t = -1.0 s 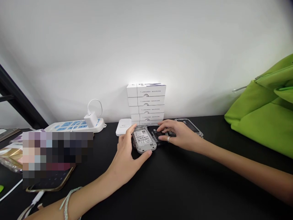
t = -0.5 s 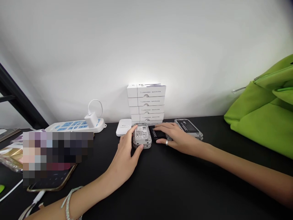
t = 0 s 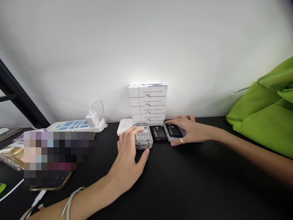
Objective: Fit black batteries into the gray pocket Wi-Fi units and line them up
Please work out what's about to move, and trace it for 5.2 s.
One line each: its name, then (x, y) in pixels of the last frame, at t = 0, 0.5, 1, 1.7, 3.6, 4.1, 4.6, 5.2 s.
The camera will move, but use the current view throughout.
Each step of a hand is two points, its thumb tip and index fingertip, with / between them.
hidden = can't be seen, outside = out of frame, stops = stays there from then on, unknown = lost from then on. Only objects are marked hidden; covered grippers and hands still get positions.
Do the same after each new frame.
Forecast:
gray pocket Wi-Fi unit: (175, 132) (174, 167) (169, 174) (170, 176) (142, 131) stops
black 3000mAh battery: (174, 130) (174, 164) (167, 170) (169, 168) (157, 130) stops
gray pocket Wi-Fi unit: hidden (192, 128) (192, 128) (192, 128) (190, 128) (182, 168) (168, 171) (164, 167)
black 3000mAh battery: hidden (191, 126) (191, 126) (191, 126) (189, 127) (181, 165) (167, 167) (170, 168)
left hand: (144, 148)/(143, 131) (172, 199)/(165, 149) (174, 211)/(160, 151) (169, 205)/(158, 154) (150, 159)/(156, 148) (170, 194)/(166, 152) (173, 205)/(161, 149) (167, 193)/(156, 142)
right hand: (172, 145)/(165, 123) (178, 196)/(168, 156) (159, 184)/(167, 166) (155, 178)/(166, 153) (191, 136)/(177, 117) (204, 202)/(173, 157) (171, 200)/(172, 163) (177, 174)/(167, 155)

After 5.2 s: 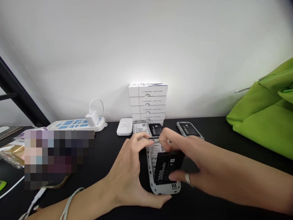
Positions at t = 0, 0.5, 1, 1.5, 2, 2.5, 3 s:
gray pocket Wi-Fi unit: (163, 166) (144, 134) (142, 129) stops
black 3000mAh battery: (168, 167) (164, 132) (158, 129) stops
gray pocket Wi-Fi unit: (190, 131) (190, 131) (190, 131) (189, 133) (173, 170) (169, 180) (174, 185)
black 3000mAh battery: (190, 130) (189, 130) (189, 131) (188, 131) (172, 167) (170, 175) (176, 179)
left hand: (165, 192)/(155, 141) (146, 144)/(137, 123) (142, 138)/(135, 120) (154, 164)/(167, 150) (172, 201)/(165, 154) (170, 215)/(163, 155) outside/(164, 164)
right hand: (175, 174)/(166, 155) (160, 131)/(161, 128) (162, 140)/(158, 123) (191, 146)/(180, 128) (186, 197)/(167, 161) (157, 171)/(165, 159) (194, 177)/(160, 152)

